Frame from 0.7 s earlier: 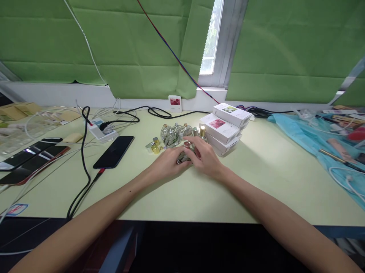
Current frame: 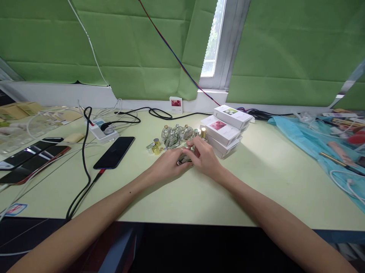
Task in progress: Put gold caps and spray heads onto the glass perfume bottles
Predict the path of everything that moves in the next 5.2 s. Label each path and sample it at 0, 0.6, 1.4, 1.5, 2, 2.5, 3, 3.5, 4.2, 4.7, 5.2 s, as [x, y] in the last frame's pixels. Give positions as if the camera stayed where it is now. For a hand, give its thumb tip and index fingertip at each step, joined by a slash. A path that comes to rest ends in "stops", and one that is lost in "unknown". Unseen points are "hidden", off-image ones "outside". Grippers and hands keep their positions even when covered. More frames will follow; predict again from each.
clear glass perfume bottle: [184, 158] [185, 158] [183, 156] [183, 155] [186, 157] [188, 156] [184, 149] [182, 149] [166, 139] [166, 136] [165, 134]
clear glass perfume bottle: hidden hidden [195, 147] [195, 147] [195, 147] [195, 147] [194, 144] [192, 143] [187, 142] [188, 140] [187, 137]
left hand: [191, 161]/[185, 164] [192, 161]/[183, 163] [189, 159]/[182, 159] [190, 159]/[182, 158] [194, 164]/[186, 159] [197, 164]/[192, 148] [190, 156]/[186, 142] [189, 157]/[187, 143] [169, 141]/[169, 134] [170, 143]/[168, 132] [172, 145]/[171, 138]
right hand: [185, 149]/[189, 151] [183, 147]/[193, 153] [190, 145]/[192, 142] [190, 146]/[191, 142] [187, 147]/[189, 143] [192, 145]/[191, 144] [194, 146]/[191, 138] [194, 146]/[191, 140] [192, 147]/[190, 143] [190, 150]/[187, 148] [190, 151]/[186, 150]

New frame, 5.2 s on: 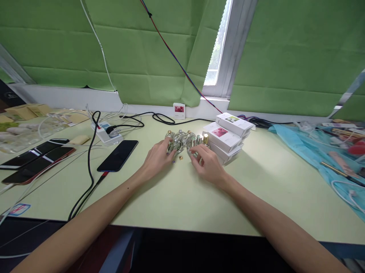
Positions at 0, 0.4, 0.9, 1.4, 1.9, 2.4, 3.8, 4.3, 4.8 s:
clear glass perfume bottle: [175, 146] [176, 149] [179, 152] [182, 153] [182, 153] [184, 155] [187, 157] stops
small gold cap: [181, 158] [181, 158] [185, 160] [187, 165] [186, 168] [186, 174] hidden hidden hidden
left hand: [175, 149]/[174, 142] [180, 152]/[178, 146] [184, 157]/[182, 145] [185, 159]/[185, 149] [187, 159]/[186, 148] [189, 161]/[188, 147] [173, 152]/[177, 139] [170, 156]/[178, 151] [177, 160]/[177, 162]
right hand: [193, 157]/[189, 155] [192, 158]/[188, 157] [192, 158]/[189, 156] [190, 165]/[188, 166] [190, 169]/[190, 171] [190, 165]/[192, 170] [190, 158]/[190, 152] stops

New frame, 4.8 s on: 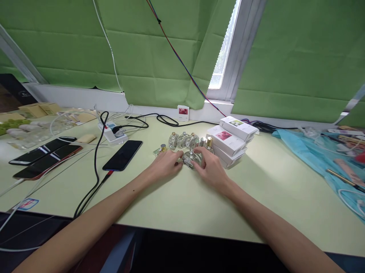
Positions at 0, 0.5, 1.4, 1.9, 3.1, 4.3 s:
small spray head: [180, 159] [181, 159] [184, 147] [189, 153] [191, 153] [194, 152]
left hand: [180, 161]/[180, 163] [180, 160]/[179, 164] [185, 149]/[186, 147] [190, 153]/[191, 153] [190, 153]/[194, 153] [190, 155]/[197, 153]

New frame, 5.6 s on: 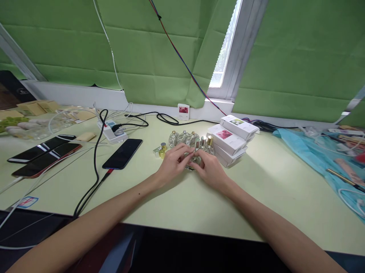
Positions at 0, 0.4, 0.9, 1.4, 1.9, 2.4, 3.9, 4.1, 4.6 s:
left hand: [192, 154]/[196, 154] [192, 154]/[196, 155] [193, 154]/[196, 155] [192, 154]/[195, 156] [193, 153]/[196, 156] [193, 154]/[196, 153] [191, 153]/[191, 147] stops
right hand: [191, 162]/[192, 161] [191, 162]/[192, 161] [191, 162]/[193, 162] [191, 163]/[192, 161] [191, 163]/[192, 161] [191, 162]/[193, 161] [195, 156]/[189, 150] [195, 154]/[189, 151] [195, 153]/[189, 151]

